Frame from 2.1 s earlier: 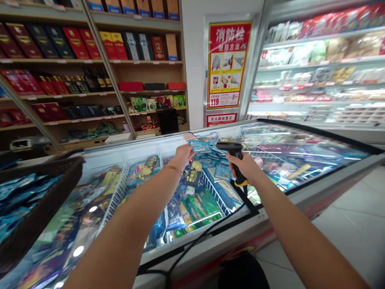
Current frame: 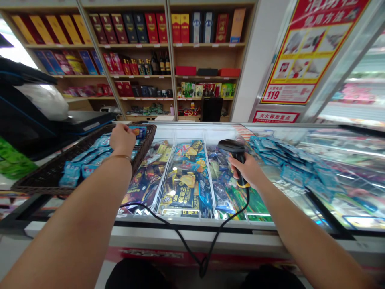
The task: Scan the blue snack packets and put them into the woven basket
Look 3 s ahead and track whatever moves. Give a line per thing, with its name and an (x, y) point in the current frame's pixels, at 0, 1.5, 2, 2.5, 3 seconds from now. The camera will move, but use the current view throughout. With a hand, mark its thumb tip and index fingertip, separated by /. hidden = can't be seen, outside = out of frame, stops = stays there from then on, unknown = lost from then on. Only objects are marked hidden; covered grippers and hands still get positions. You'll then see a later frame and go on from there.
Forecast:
black handheld barcode scanner: (236, 153) (231, 154) (229, 157) (256, 147) (343, 152)
blue snack packet: (137, 132) (194, 141) (193, 141) (212, 139) (276, 136)
left hand: (130, 131)/(129, 130) (193, 145)/(189, 144) (193, 145)/(189, 144) (209, 142)/(205, 140) (271, 137)/(266, 133)
right hand: (227, 158)/(232, 157) (224, 163)/(229, 163) (222, 165)/(227, 165) (247, 152)/(252, 154) (322, 151)/(332, 156)

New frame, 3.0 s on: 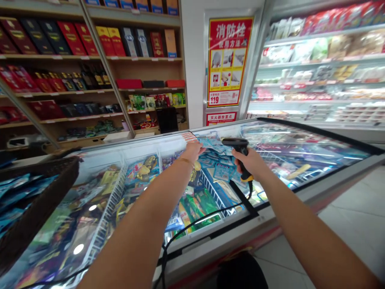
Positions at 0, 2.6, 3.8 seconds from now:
black handheld barcode scanner: (239, 150) (155, 176) (149, 177)
blue snack packet: hidden (32, 172) (118, 166)
left hand: (203, 144)/(198, 141) (14, 173)/(9, 169) (124, 168)/(123, 169)
right hand: (229, 152)/(235, 154) (149, 185)/(156, 183) (141, 190)/(151, 185)

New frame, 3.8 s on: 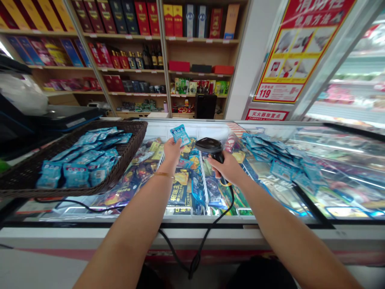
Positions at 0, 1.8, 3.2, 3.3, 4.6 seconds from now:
black handheld barcode scanner: (213, 150) (328, 152) (221, 152) (219, 151) (221, 149)
blue snack packet: (180, 135) (272, 134) hidden hidden hidden
left hand: (185, 138)/(182, 138) (271, 133)/(266, 130) (109, 143)/(100, 143) (107, 143)/(101, 143) unknown
right hand: (206, 159)/(211, 158) (311, 151)/(317, 156) (211, 156)/(219, 157) stops

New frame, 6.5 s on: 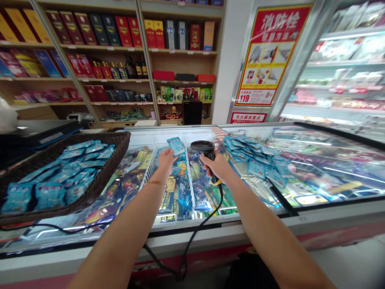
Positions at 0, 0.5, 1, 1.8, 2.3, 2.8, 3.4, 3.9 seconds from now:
black handheld barcode scanner: (206, 152) (291, 148) (297, 151) (197, 153) (199, 158) (200, 158) (197, 156) (195, 157)
blue snack packet: (176, 146) (212, 142) (249, 138) hidden hidden hidden hidden hidden
blue snack packet: hidden hidden hidden hidden (106, 154) (128, 127) (168, 142) (166, 143)
right hand: (199, 157)/(205, 158) (278, 149)/(285, 153) (283, 151)/(290, 155) (187, 156)/(194, 157) (191, 161)/(197, 162) (191, 161)/(197, 161) (191, 162)/(195, 163) (189, 166)/(194, 166)

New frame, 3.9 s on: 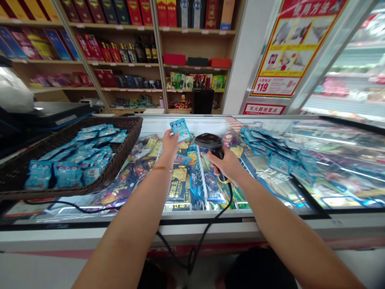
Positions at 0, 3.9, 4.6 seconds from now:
black handheld barcode scanner: (213, 146) (223, 143) (224, 143)
blue snack packet: hidden (118, 119) (182, 137)
left hand: (182, 132)/(176, 131) (111, 118)/(110, 115) (185, 136)/(181, 134)
right hand: (206, 155)/(211, 155) (212, 148)/(219, 149) (214, 147)/(219, 148)

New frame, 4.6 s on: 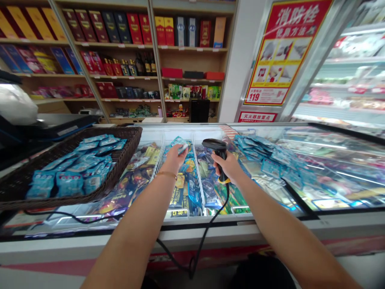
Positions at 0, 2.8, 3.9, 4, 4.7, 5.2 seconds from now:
black handheld barcode scanner: (218, 150) (252, 141) (211, 152) (212, 152) (214, 150) (218, 148)
blue snack packet: hidden hidden hidden hidden (150, 115) (188, 140)
left hand: (183, 144)/(179, 142) (200, 133)/(201, 131) (122, 149)/(112, 148) (124, 153)/(117, 152) (142, 121)/(142, 118) (180, 140)/(182, 143)
right hand: (209, 154)/(215, 154) (242, 143)/(247, 147) (204, 158)/(212, 160) (204, 159)/(212, 160) (207, 155)/(214, 157) (209, 152)/(216, 155)

